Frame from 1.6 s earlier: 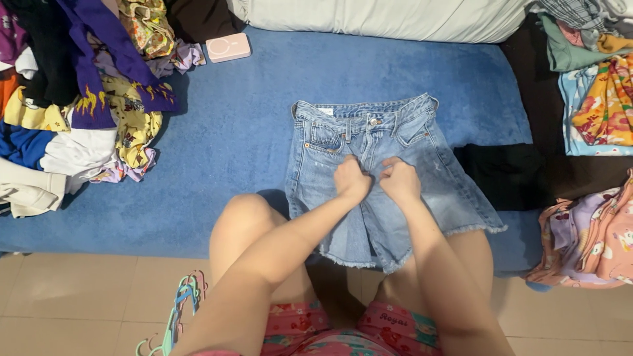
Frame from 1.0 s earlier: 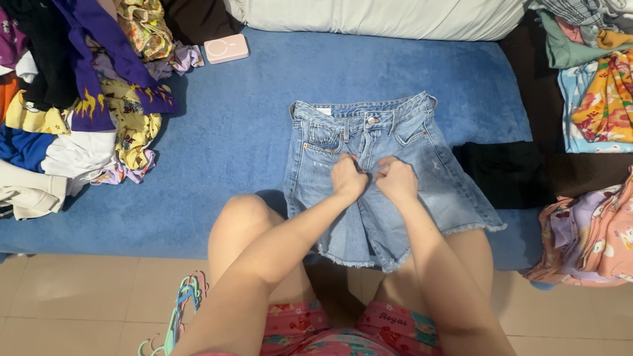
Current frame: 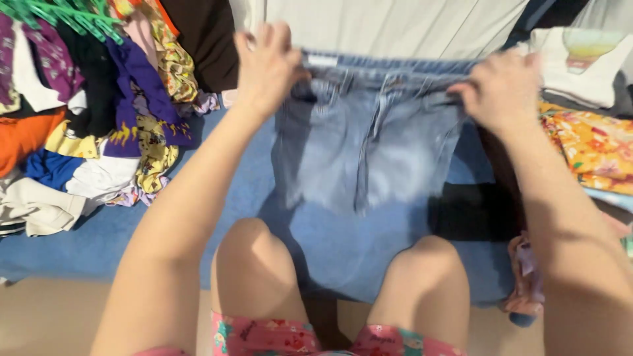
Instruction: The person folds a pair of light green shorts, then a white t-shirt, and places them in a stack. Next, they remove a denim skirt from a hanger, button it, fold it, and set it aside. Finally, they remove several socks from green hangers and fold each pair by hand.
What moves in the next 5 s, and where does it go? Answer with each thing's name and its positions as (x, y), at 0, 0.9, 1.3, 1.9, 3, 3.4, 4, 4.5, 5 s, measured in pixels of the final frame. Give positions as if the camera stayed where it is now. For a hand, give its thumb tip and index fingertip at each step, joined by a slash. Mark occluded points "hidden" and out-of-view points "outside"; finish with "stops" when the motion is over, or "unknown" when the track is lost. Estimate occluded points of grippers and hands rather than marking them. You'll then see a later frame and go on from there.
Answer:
light blue denim shorts: (368, 129) outside (420, 188) (374, 153) (372, 188) (361, 90) (346, 151) (345, 156) (345, 163)
left hand: (306, 82)/(293, 67) outside/(163, 242) outside (344, 27)/(329, 27) (330, 152)/(329, 122) (332, 58)/(333, 49) (304, 191)/(332, 182) (311, 178)/(337, 172) (347, 154)/(368, 142)
right hand: (454, 95)/(480, 89) (603, 77)/outside (580, 55)/outside (413, 131)/(427, 99) (438, 134)/(436, 93) (405, 74)/(422, 29) (388, 199)/(367, 190) (384, 175)/(362, 159) (381, 176)/(346, 161)

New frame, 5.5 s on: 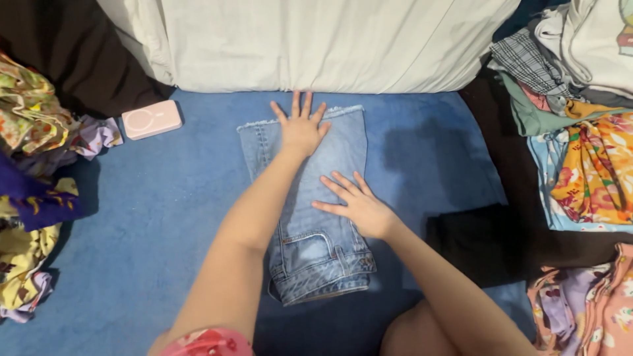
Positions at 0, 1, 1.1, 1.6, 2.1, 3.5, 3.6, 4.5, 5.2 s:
light blue denim shorts: (312, 203) (314, 210) (314, 214) (315, 207) (314, 218) (413, 130) (418, 117) (433, 119) (433, 119)
left hand: (330, 131)/(325, 109) (264, 243)/(279, 223) (264, 246)/(277, 229) (270, 216)/(264, 222) (307, 209)/(290, 181) (385, 165)/(362, 128) (399, 142)/(374, 114) (366, 174)/(353, 159) (121, 277)/(102, 265)
right hand: (359, 215)/(314, 204) (355, 242)/(340, 221) (361, 244)/(350, 229) (353, 218)/(360, 226) (315, 211)/(316, 184) (461, 150)/(473, 139) (461, 141)/(479, 139) (428, 156)/(462, 157) (186, 218)/(184, 205)

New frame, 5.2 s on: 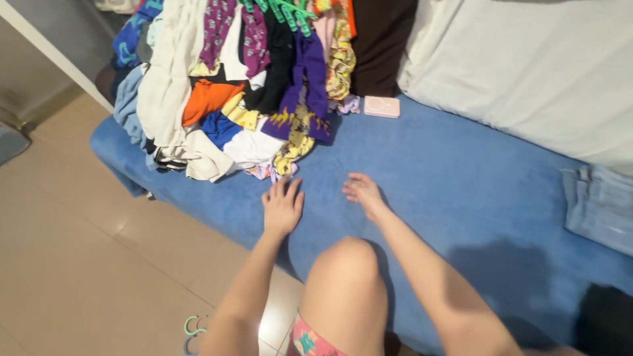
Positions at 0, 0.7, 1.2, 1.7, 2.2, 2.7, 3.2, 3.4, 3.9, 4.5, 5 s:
green clip hanger: (282, 12) (282, 12) (292, 38) (373, 66) (580, 165) (585, 189) outside outside (553, 265) (532, 248) (517, 237)
green clip hanger with one red peg: hidden hidden hidden hidden (320, 152) (387, 176) (396, 206) (393, 217) stops
red and blue patterned socks: (133, 35) (133, 35) (158, 49) (206, 78) (387, 216) (449, 198) outside (607, 223) (494, 321) (418, 271) (444, 283)
long white socks: (166, 84) (166, 84) (166, 84) (229, 116) (386, 244) (426, 224) outside (628, 255) (493, 311) (474, 241) (474, 253)
magenta patterned socks: (242, 38) (242, 38) (249, 81) (338, 134) (543, 292) (518, 241) outside outside (555, 337) (520, 303) (512, 286)
purple socks with yellow flames: (305, 94) (305, 94) (297, 126) (403, 184) outside (594, 329) outside outside outside (549, 330) (546, 327)
black socks: (274, 64) (274, 64) (277, 97) (387, 161) (558, 355) (541, 307) outside outside outside (507, 342) (533, 320)
left hand: (307, 193)/(302, 180) (304, 180)/(298, 171) (300, 174)/(274, 157) (249, 192)/(240, 188) (257, 166)/(250, 159) (386, 179)/(379, 155) (403, 221)/(396, 196) (453, 161)/(441, 117) (483, 241)/(479, 221) (462, 257)/(449, 254) (455, 215)/(447, 219)
right hand: (350, 183)/(351, 174) (297, 45)/(302, 2) (306, 89)/(321, 76) (466, 125)/(466, 125) outside outside outside outside (574, 277)/(598, 283) (425, 282)/(472, 281) (440, 300)/(447, 277)

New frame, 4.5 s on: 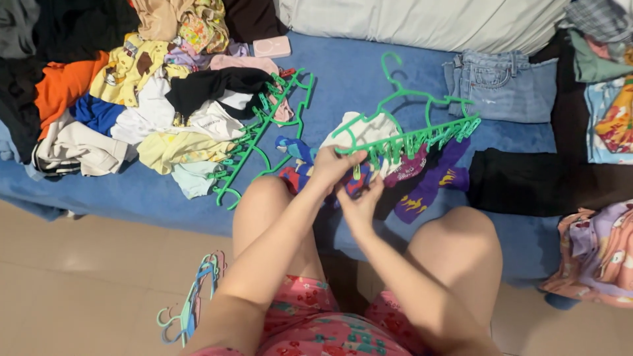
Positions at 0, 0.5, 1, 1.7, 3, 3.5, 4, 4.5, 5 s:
green clip hanger: (405, 124) (398, 120) (406, 109) (380, 109) (367, 119) (356, 117) (350, 121) (349, 125) (332, 135)
red and blue patterned socks: (312, 173) (333, 175) (333, 176) hidden (411, 20) stops
long white socks: (364, 136) (374, 147) (377, 157) (349, 157) (342, 168) (396, 126) (353, 33) stops
magenta patterned socks: (405, 170) (401, 162) (401, 162) (391, 156) (390, 159) (371, 167) (371, 168) (365, 162) (362, 175)
purple socks with yellow flames: (433, 183) (434, 185) (434, 187) (439, 179) (441, 174) (446, 179) (451, 183) (442, 179) (437, 183)
black socks: (396, 201) (412, 181) (412, 182) (405, 183) (419, 165) (392, 202) (397, 205) (407, 176) (402, 174)
left hand: (359, 154)/(353, 157) (346, 122)/(345, 129) (360, 116)/(347, 130) (361, 110)/(347, 111) (350, 125)/(350, 129) (346, 125)/(340, 126) (337, 116)/(342, 126) (345, 125)/(344, 131) (349, 135)/(345, 145)
right hand: (337, 186)/(374, 171) (351, 195)/(349, 173) (353, 201)/(347, 190) unknown

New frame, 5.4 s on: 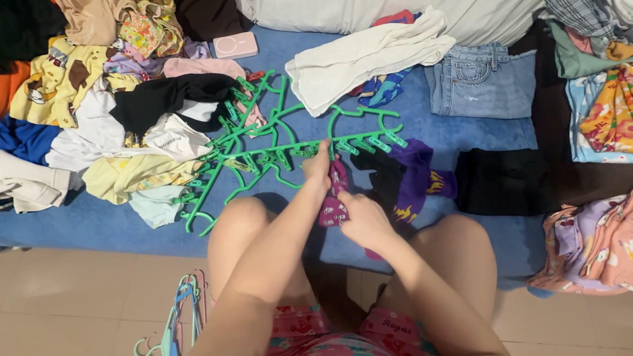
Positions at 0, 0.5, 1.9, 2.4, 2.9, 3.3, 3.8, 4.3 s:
green clip hanger: (312, 141) (309, 136) (324, 144) (319, 105) (318, 146) (343, 161) (355, 159) (348, 171)
magenta patterned socks: (336, 198) (387, 55) (377, 98) stops
purple socks with yellow flames: (420, 180) (419, 182) (393, 181) (398, 155) (397, 180) (439, 193) (431, 191) (417, 216)
black socks: (384, 178) (380, 194) (386, 213) (389, 198) (404, 210) (431, 223) (435, 235) (435, 254)
left hand: (329, 138)/(330, 151) (319, 138)/(340, 147) (357, 140)/(362, 151) (341, 118)/(352, 116) (378, 151)/(402, 173) (389, 190)/(380, 169) (382, 156)/(393, 134) (411, 179)/(420, 160)
right hand: (350, 219)/(341, 198) (383, 96)/(426, 28) (385, 210)/(383, 194) (400, 184)/(404, 144) (422, 196)/(402, 174) (454, 189)/(449, 191) (448, 191)/(443, 197) (429, 192)/(429, 200)

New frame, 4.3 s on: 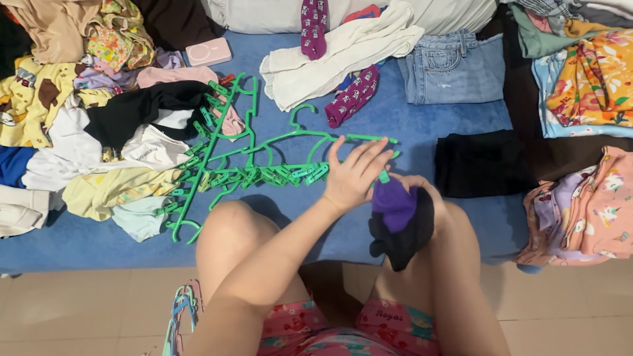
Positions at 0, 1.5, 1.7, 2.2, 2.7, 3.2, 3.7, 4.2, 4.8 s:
green clip hanger: (297, 158) (317, 128) (215, 156) (59, 325) (118, 351) (110, 320) stops
green clip hanger with one red peg: (216, 156) (216, 156) (216, 156) (216, 156) (211, 136) (187, 136) (125, 84) (322, 86) (334, 107)
purple socks with yellow flames: (393, 204) (329, 49) stops
black socks: (404, 237) (306, 84) stops
pale blue socks: (140, 218) (140, 218) (140, 218) (140, 218) (140, 218) (122, 226) (118, 202) (225, 175) (272, 164)
left hand: (382, 168)/(388, 149) (297, 158)/(301, 126) (241, 176)/(230, 140) (96, 344)/(80, 334) (138, 349)/(99, 354) (182, 213)/(151, 198) outside (147, 27)/(157, 30) (266, 146)/(269, 143)
right hand: (404, 180)/(404, 188) (384, 173)/(366, 105) (347, 168)/(303, 112) (181, 196)/(149, 160) (281, 177)/(275, 162) (228, 127)/(214, 122) (321, 84)/(376, 20) (382, 154)/(380, 139) (269, 187)/(282, 147)

